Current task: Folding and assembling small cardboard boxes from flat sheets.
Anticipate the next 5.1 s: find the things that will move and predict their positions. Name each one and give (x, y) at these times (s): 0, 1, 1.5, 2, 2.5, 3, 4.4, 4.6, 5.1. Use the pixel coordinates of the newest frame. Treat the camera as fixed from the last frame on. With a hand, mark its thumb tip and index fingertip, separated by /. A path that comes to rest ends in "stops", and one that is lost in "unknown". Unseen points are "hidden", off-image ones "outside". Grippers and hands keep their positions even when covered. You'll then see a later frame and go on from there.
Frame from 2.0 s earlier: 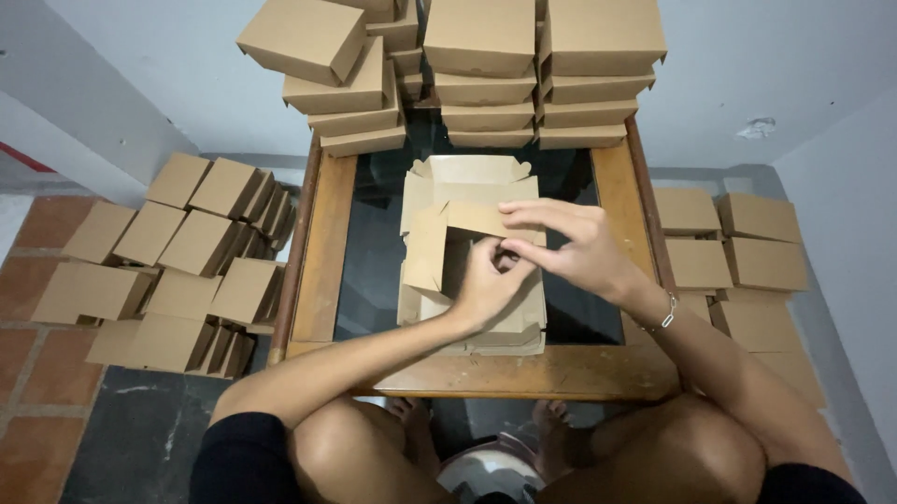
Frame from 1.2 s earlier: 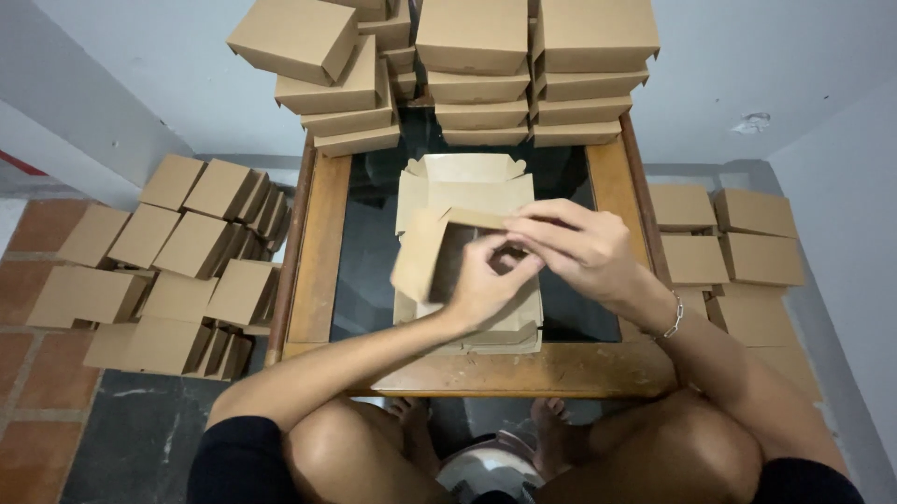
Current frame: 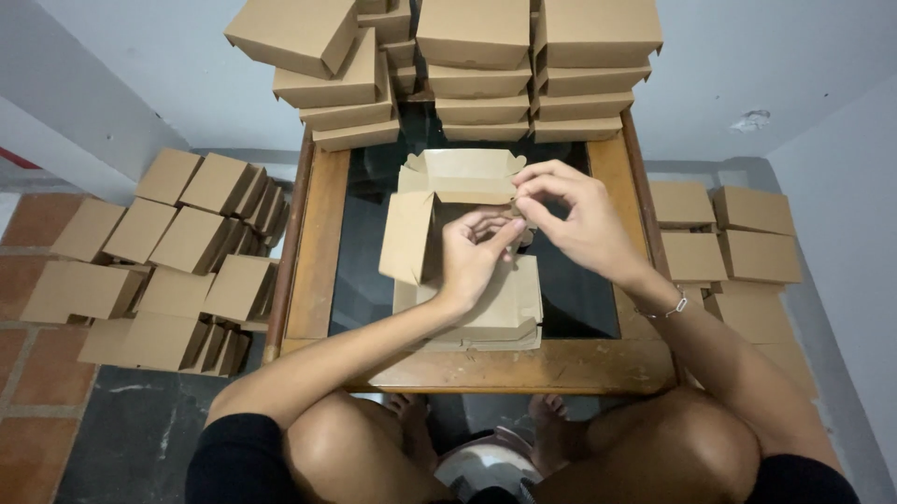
brown cardboard clamshell box: (443, 235) (447, 222) (446, 217) (444, 215) (443, 213) (434, 202) (474, 235) (471, 236) (462, 223)
left hand: (522, 223)/(518, 213) (519, 217)/(514, 210) (497, 217)/(503, 199) (492, 213)/(497, 192) (491, 212)/(496, 192) (482, 203)/(479, 196) (484, 307)/(483, 198) (485, 295)/(480, 188) (454, 250)/(411, 166)
right hand: (520, 201)/(515, 203) (515, 197)/(515, 193) (519, 192)/(516, 189) (517, 195)/(510, 190) (521, 197)/(513, 195) (504, 225)/(493, 214) (515, 199)/(509, 199) (509, 202)/(506, 206) (507, 193)/(505, 195)

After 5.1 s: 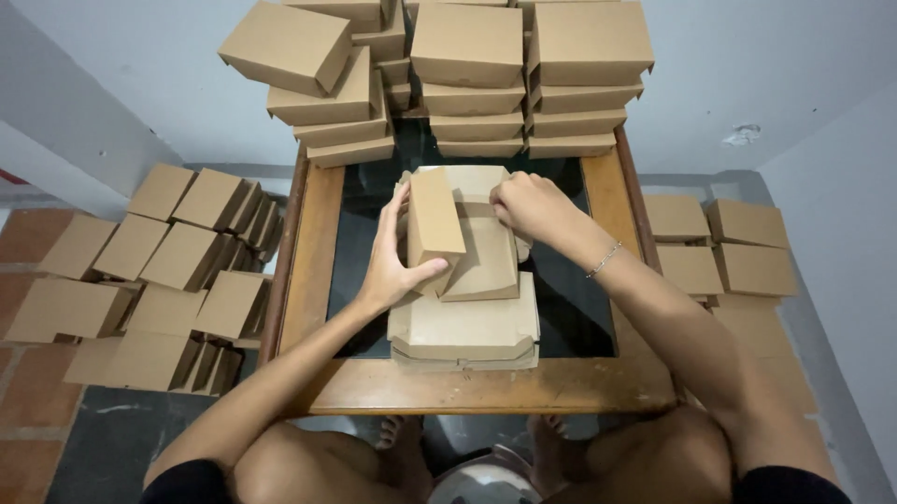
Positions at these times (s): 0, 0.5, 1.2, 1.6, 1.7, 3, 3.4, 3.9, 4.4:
brown cardboard clamshell box: (460, 238) (456, 238) (447, 229) (448, 229) (451, 231) (459, 216) (510, 239) (511, 224) (515, 224)
left hand: (453, 265)/(410, 182) (451, 283)/(393, 191) (448, 269)/(380, 188) (448, 270)/(385, 189) (450, 275)/(392, 191) (455, 259)/(410, 175) (503, 327)/(482, 198) (523, 290)/(504, 199) (523, 290)/(504, 197)
right hand: (504, 208)/(501, 210) (495, 192)/(505, 198) (505, 257)/(520, 259) (507, 258)/(525, 267) (511, 263)/(527, 270) (501, 278)/(482, 166) (540, 339)/(513, 187) (535, 315)/(521, 179) (548, 308)/(524, 176)

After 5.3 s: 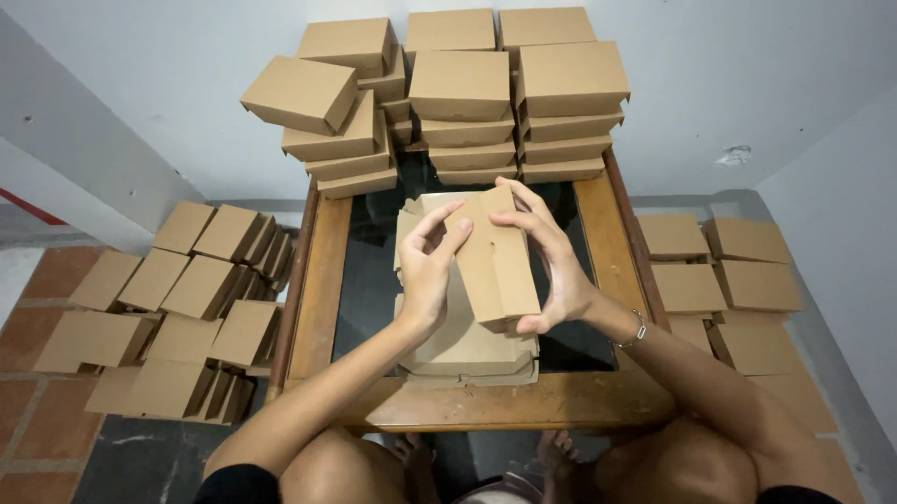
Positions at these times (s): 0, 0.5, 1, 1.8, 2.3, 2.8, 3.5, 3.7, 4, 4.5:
brown cardboard clamshell box: (493, 259) (502, 262) (509, 262) (478, 242) (470, 256) (469, 254) (469, 252) (466, 253) (468, 252) (539, 213)
left hand: (473, 220)/(466, 200) (479, 227)/(470, 209) (480, 230)/(470, 215) (472, 266)/(435, 202) (456, 266)/(442, 218) (451, 298)/(457, 254) (461, 294)/(459, 241) (461, 292)/(450, 233) (459, 293)/(446, 231) (519, 253)/(514, 197)
right hand: (513, 342)/(490, 215) (534, 343)/(494, 210) (558, 324)/(495, 208) (483, 287)/(483, 212) (497, 274)/(489, 227) (486, 286)/(484, 251) (492, 282)/(492, 236) (463, 288)/(448, 251) (474, 284)/(472, 246) (564, 249)/(567, 216)

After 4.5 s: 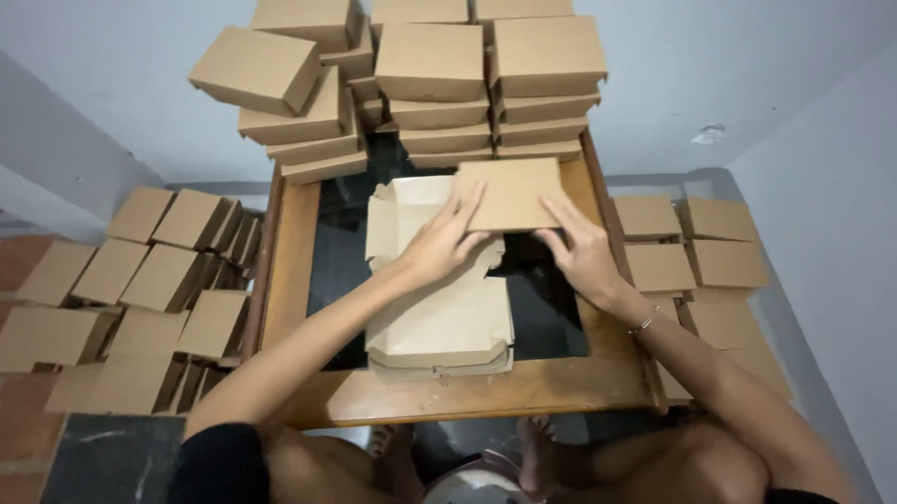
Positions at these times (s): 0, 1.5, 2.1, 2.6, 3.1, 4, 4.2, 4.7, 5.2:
brown cardboard clamshell box: (510, 196) (549, 182) stops
flat die-cut cardboard sheet: (437, 273) (437, 273) (437, 273) (437, 273) (437, 273) (418, 275) stops
left hand: (491, 238)/(484, 180) (417, 216)/(404, 184) (413, 215)/(398, 182) (398, 209)/(395, 181) (383, 209)/(380, 175) (378, 209)/(384, 184) (375, 211)/(379, 186) (374, 214)/(386, 214) (390, 230)/(395, 212)
right hand: (537, 233)/(539, 199) (554, 224)/(557, 202) (544, 226)/(555, 204) (444, 210)/(441, 185) (436, 207)/(439, 182) (443, 202)/(436, 182) (446, 202)/(442, 193) (459, 214)/(443, 220) (442, 226)/(438, 222)

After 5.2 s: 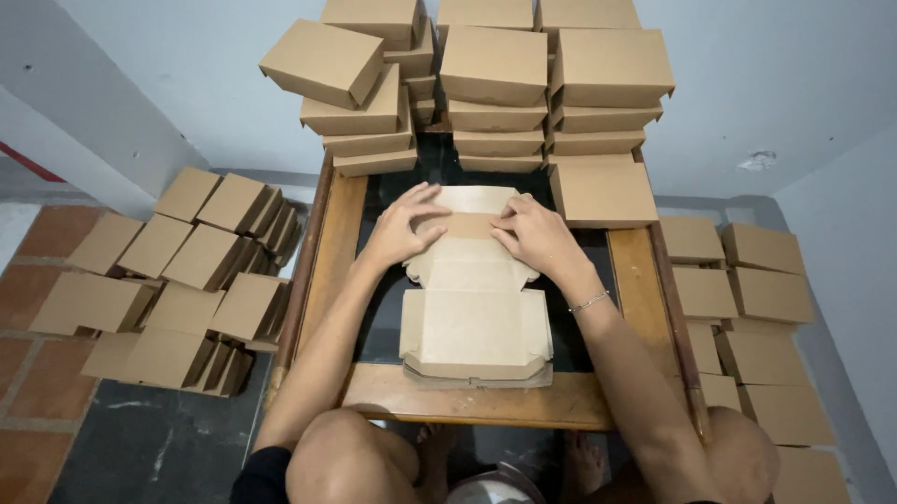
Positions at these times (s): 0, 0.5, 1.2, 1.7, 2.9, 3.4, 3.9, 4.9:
flat die-cut cardboard sheet: (474, 284) (472, 285) (472, 283) (472, 284) (474, 284) (474, 279) (478, 279) (483, 251)
left hand: (443, 231)/(450, 212) (447, 234)/(444, 197) (446, 234)/(447, 205) (445, 234)/(445, 204) (449, 233)/(451, 215) (454, 212)/(456, 213) (437, 204)/(435, 173) (442, 190)/(441, 170)
right hand: (496, 231)/(490, 226) (470, 229)/(439, 221) (506, 235)/(497, 231) (485, 228)/(468, 225) (514, 238)/(510, 231) (468, 286)/(469, 271) (475, 269)/(476, 259) (522, 217)/(537, 190)

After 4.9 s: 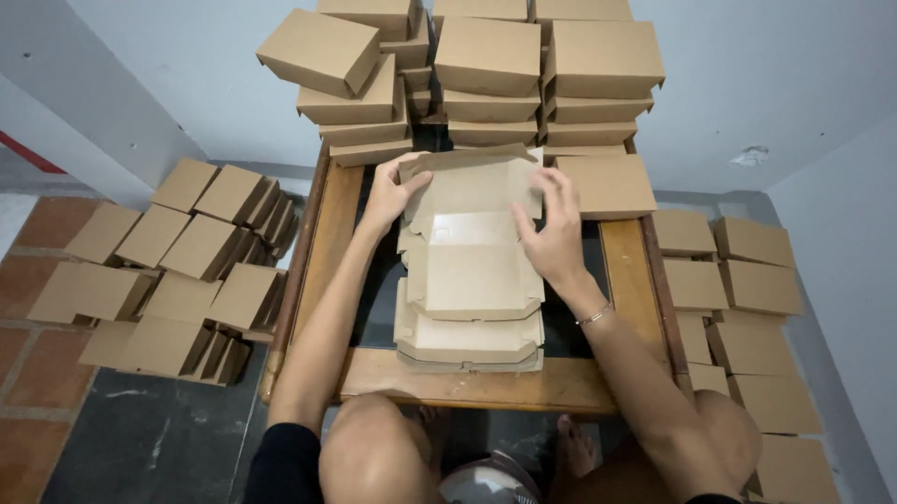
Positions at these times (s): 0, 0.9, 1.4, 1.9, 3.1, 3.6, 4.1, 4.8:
flat die-cut cardboard sheet: (472, 237) (470, 242) (473, 245) (471, 253) stops
left hand: (434, 177)/(433, 157) (432, 189)/(440, 181) (450, 232)/(457, 217) (468, 256)/(465, 237) (451, 245)/(440, 180) (448, 248)/(442, 187) stops
right hand: (513, 204)/(527, 177) (466, 265)/(461, 235) (473, 266)/(469, 245) (495, 222)/(500, 223) (482, 238)/(475, 220) (457, 228)/(440, 219) (506, 233)/(497, 219) (456, 228)/(449, 217)

